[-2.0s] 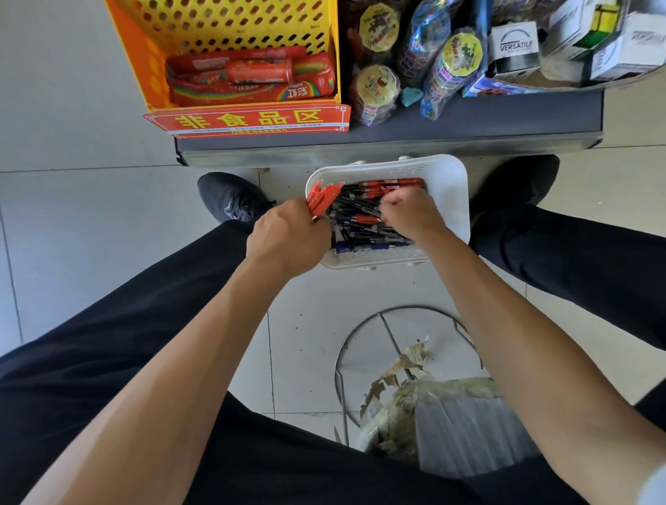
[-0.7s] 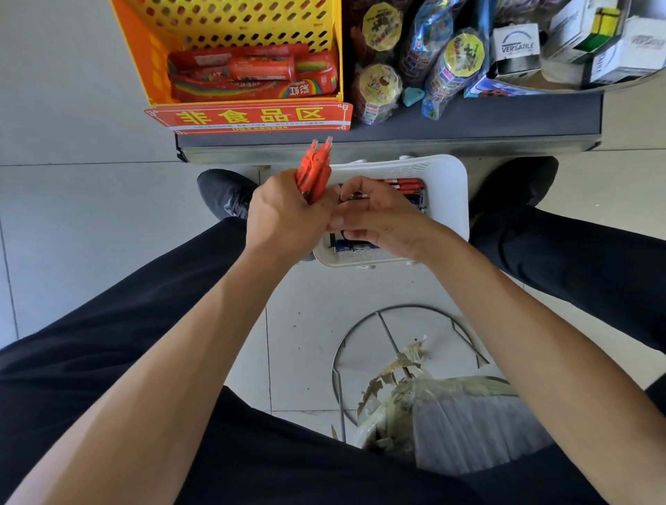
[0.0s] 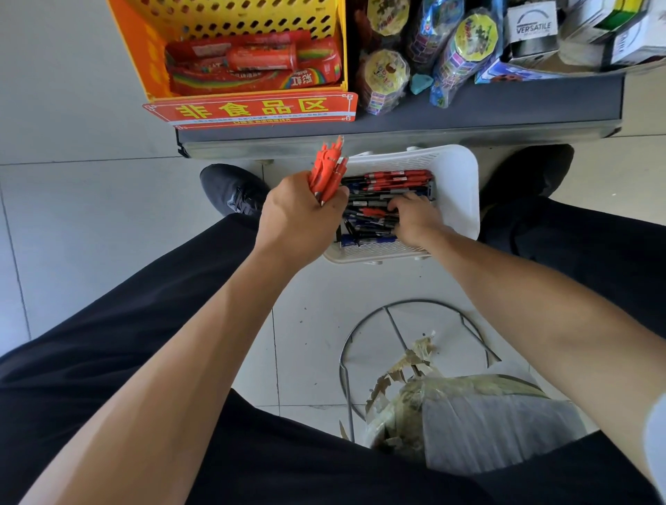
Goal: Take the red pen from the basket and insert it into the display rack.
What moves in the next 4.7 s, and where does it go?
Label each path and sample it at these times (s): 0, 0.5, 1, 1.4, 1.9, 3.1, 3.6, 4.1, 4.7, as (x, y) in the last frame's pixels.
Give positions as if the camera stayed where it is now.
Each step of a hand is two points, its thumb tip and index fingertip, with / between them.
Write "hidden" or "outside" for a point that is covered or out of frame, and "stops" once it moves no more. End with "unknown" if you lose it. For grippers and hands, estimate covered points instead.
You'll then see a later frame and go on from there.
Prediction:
bunch of red pens: (327, 174) (331, 176) (332, 177) (325, 168) (325, 169) outside outside hidden hidden
red retractable pen: (379, 213) (383, 233) (390, 237) (371, 202) (317, 244) hidden hidden hidden hidden
left hand: (338, 183)/(324, 204) (345, 185)/(329, 204) (346, 185)/(332, 205) (362, 183)/(336, 185) (334, 178)/(324, 201) outside outside unknown
right hand: (399, 227)/(389, 207) (396, 232)/(390, 225) (400, 239)/(396, 238) (368, 209)/(382, 197) (341, 221)/(347, 184) unknown

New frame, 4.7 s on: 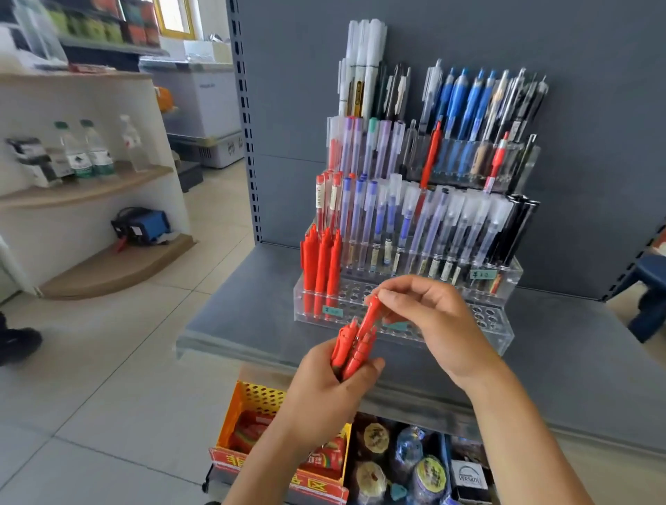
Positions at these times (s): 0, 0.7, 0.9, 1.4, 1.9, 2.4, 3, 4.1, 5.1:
bunch of red pens: (351, 352) (348, 342) (345, 348) (323, 346) (331, 345) (325, 341) (360, 345) (336, 333) (296, 330)
red retractable pen: (367, 325) (364, 312) (379, 289) (380, 250) (346, 262) stops
red retractable pen: hidden hidden hidden hidden hidden hidden (379, 341) (383, 292) (349, 265)
left hand: (379, 360)/(356, 373) (379, 350)/(360, 369) (373, 356)/(353, 370) (350, 354)/(326, 374) (357, 351)/(339, 372) (352, 349)/(327, 367) (401, 347)/(381, 371) (367, 323)/(374, 348) (324, 316)/(322, 345)
right hand: (381, 295)/(372, 298) (370, 300)/(365, 278) (400, 269)/(393, 249) (395, 239)/(408, 217) (347, 243)/(355, 220) (349, 268)/(352, 258) (381, 333)/(380, 326) (405, 272)/(397, 256) (348, 258)/(354, 243)

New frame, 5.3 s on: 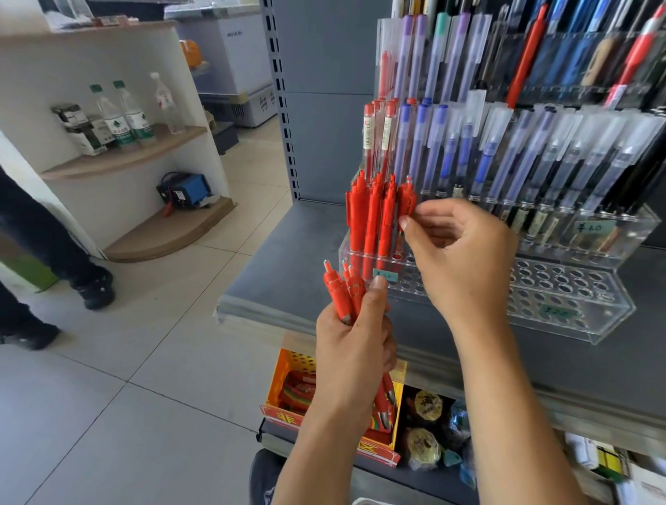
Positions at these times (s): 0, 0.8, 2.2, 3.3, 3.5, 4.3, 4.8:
bunch of red pens: (346, 297) (456, 331) (364, 298) (336, 297) (343, 296) (446, 320) (451, 312)
red retractable pen: hidden (463, 329) (468, 216) (402, 230) stops
red retractable pen: hidden hidden hidden hidden hidden (497, 293) (496, 275)
left hand: (383, 282)/(380, 319) (510, 332)/(501, 383) (399, 281)/(415, 291) (369, 278)/(380, 298) (375, 280)/(392, 294) (494, 307)/(510, 355) (499, 298)/(519, 337)
right hand: (405, 216)/(412, 206) (488, 308)/(458, 298) (500, 208)/(516, 189) (406, 222)/(425, 200) (405, 223)/(423, 205) (508, 248)/(507, 250) (509, 271)/(505, 253)

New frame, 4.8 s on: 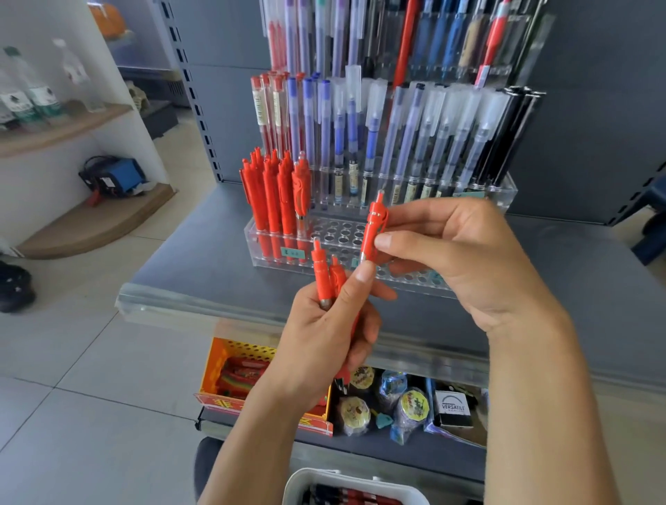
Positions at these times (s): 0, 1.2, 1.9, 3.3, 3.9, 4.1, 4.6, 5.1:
bunch of red pens: (329, 282) (270, 271) (261, 276) hidden hidden hidden hidden hidden
red retractable pen: (369, 245) (339, 177) (317, 192) stops
red retractable pen: hidden hidden hidden (391, 244) (379, 179) (347, 191) (319, 190) (317, 202)
red retractable pen: hidden hidden hidden (342, 284) (314, 283) (307, 278) (299, 279) (299, 277)
left hand: (366, 266)/(393, 301) (304, 257)/(331, 289) (295, 258)/(321, 293) (367, 274)/(389, 306) (338, 272)/(346, 287) (329, 269)/(342, 289) (319, 270)/(333, 288) (317, 268)/(333, 286)
right hand: (380, 241)/(376, 224) (352, 166)/(356, 147) (318, 179)/(308, 171) (407, 214)/(410, 189) (401, 163)/(423, 151) (363, 172)/(382, 160) (326, 159)/(341, 132) (317, 185)/(323, 165)

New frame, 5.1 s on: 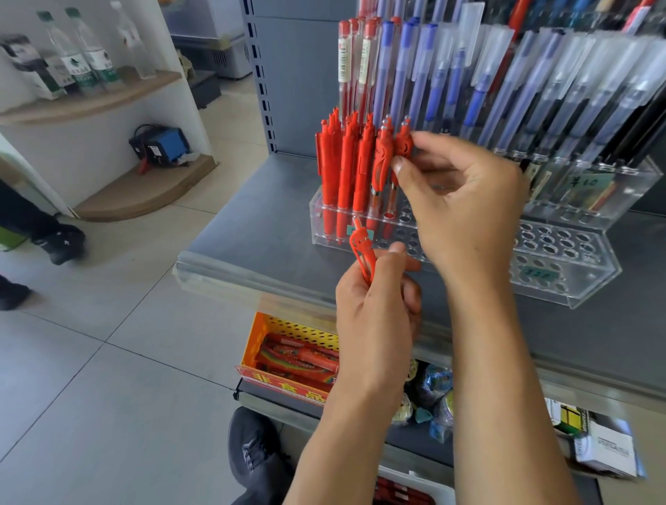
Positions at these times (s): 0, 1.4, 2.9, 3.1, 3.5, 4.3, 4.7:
red retractable pen: (365, 258) (443, 161) (398, 188) (398, 188) (398, 188) hidden hidden
left hand: (394, 250)/(412, 273) (367, 243)/(358, 233) (283, 239)/(307, 238) (288, 247)/(314, 248) (428, 388)/(448, 417) (356, 469)/(390, 490) (332, 437)/(368, 460)
right hand: (403, 155)/(411, 131) (464, 144)/(484, 116) (399, 185)/(427, 157) (418, 205)/(436, 171) (490, 478)/(487, 420) outside outside/(396, 486)

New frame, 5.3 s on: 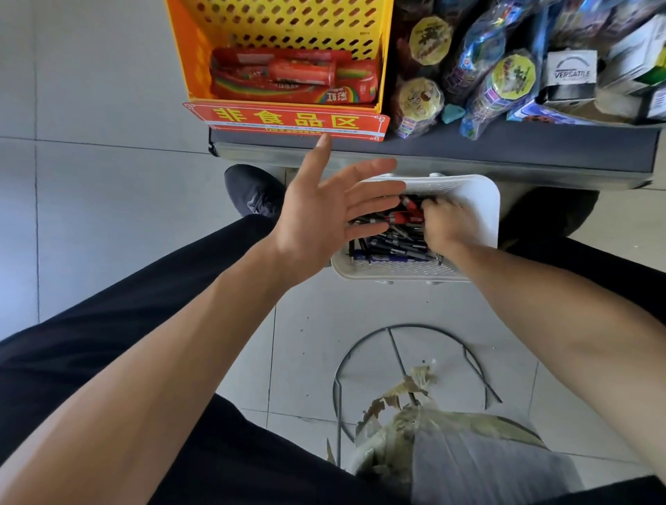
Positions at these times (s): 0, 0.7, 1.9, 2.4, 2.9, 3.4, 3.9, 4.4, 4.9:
red pen with silver top: (410, 206) (388, 240) (352, 184) (352, 183) (343, 183) (343, 208) (336, 198) (340, 192) (340, 192)
red pen with clear barrel: hidden hidden (419, 228) (384, 223) (396, 223) (352, 198) (346, 193) (350, 188) (356, 193)
red pen with silver top: hidden hidden (430, 211) (430, 211) (430, 211) (430, 211) (408, 209) (407, 219) (349, 222)
left hand: (322, 141)/(389, 167) (406, 213)/(415, 209) (359, 193)/(373, 210) (360, 192)/(373, 208) (352, 192)/(365, 207) (376, 188)/(361, 221) (358, 195)/(348, 225) (363, 189)/(351, 222) (378, 198)/(348, 228)
right hand: (435, 222)/(429, 213) (382, 272)/(418, 240) (415, 247)/(418, 239) (375, 241)/(382, 229) (390, 219)/(395, 231) (349, 242)/(346, 220) (426, 231)/(424, 207) (422, 232)/(418, 231) (350, 263)/(383, 195)

